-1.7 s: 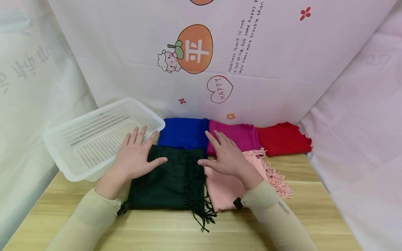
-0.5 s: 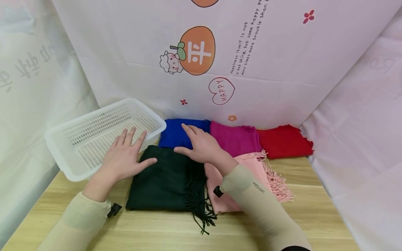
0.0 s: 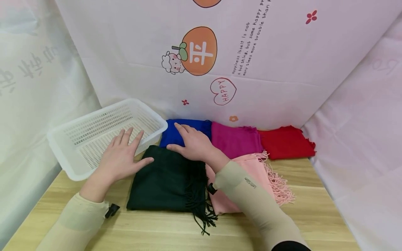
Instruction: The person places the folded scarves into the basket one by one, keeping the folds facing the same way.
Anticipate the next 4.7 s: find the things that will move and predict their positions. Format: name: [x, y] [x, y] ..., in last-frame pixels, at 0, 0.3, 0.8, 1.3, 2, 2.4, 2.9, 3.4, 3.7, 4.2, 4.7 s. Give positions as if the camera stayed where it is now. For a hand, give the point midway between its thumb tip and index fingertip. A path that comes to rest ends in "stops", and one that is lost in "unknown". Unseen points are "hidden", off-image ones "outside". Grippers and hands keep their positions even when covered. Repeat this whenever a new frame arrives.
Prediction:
left hand: [151, 145] [149, 145] [145, 146] [142, 146] [137, 150] [135, 153] [133, 153] [130, 153] [128, 155] stops
right hand: [176, 135] [171, 134] [167, 131] [161, 132] [160, 134] [162, 133] [163, 133] [165, 134] [164, 136] [165, 139] [165, 141]

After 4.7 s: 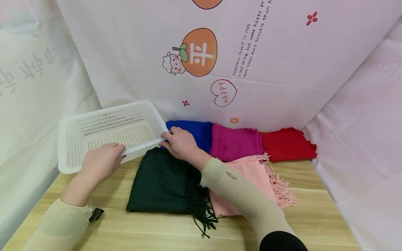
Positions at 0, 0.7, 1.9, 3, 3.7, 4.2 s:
white plastic basket: [112, 136] [113, 135] [118, 130] [120, 126] stops
left hand: [126, 156] [124, 156] [117, 152] [114, 146] [112, 146] [124, 146]
right hand: [164, 141] [164, 143] [159, 148] [154, 150] [153, 151] [156, 148]

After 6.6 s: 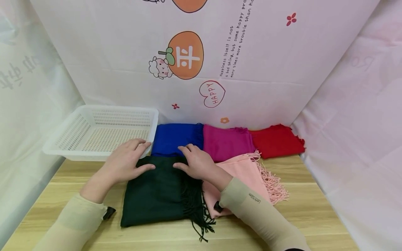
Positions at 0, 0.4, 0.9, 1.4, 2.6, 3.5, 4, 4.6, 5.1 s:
left hand: [156, 154] [158, 156] [156, 159] [157, 162] [156, 167] [145, 177] [142, 181] stops
right hand: [180, 157] [182, 159] [183, 160] [186, 162] [191, 165] [192, 167] [192, 168] [190, 168] [188, 167]

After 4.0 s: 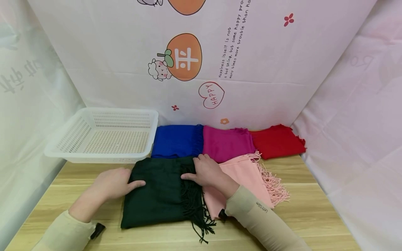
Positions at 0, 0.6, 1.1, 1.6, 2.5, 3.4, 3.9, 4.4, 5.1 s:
right hand: [192, 169] [189, 169] [188, 168] [187, 168] [185, 168] [187, 169] [189, 172] [188, 172] [184, 180]

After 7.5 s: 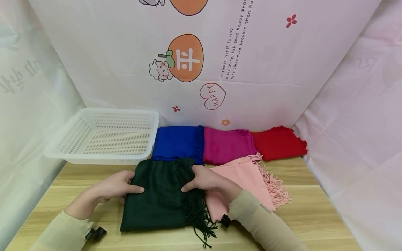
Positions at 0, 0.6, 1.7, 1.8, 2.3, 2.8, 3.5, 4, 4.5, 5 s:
dark green folded scarf: [164, 194] [168, 193] [172, 190] [173, 189] [172, 187] [172, 185] [166, 174] [160, 166] [155, 161] [151, 156]
left hand: [147, 188] [152, 186] [155, 181] [155, 181] [154, 178] [153, 176] [149, 163] [142, 155] [138, 150] [135, 146]
right hand: [190, 176] [192, 173] [197, 169] [197, 168] [198, 166] [198, 164] [190, 161] [191, 150] [187, 146] [184, 141]

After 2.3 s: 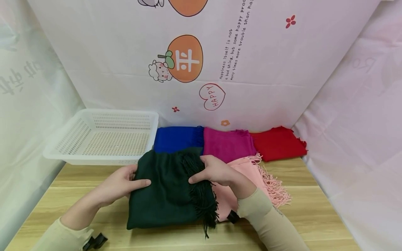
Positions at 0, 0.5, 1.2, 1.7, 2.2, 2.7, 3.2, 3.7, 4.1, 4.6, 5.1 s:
dark green folded scarf: [171, 188] [171, 186] [165, 175] [159, 167] [155, 161] [151, 157] [147, 152] [144, 147] [141, 143] [138, 140] [135, 139]
left hand: [154, 179] [152, 177] [148, 164] [141, 156] [138, 151] [134, 146] [132, 142] [127, 136] [125, 133] [122, 130] [119, 129]
right hand: [198, 167] [198, 165] [189, 162] [190, 150] [187, 146] [183, 142] [180, 136] [174, 132] [171, 129] [169, 126] [166, 124]

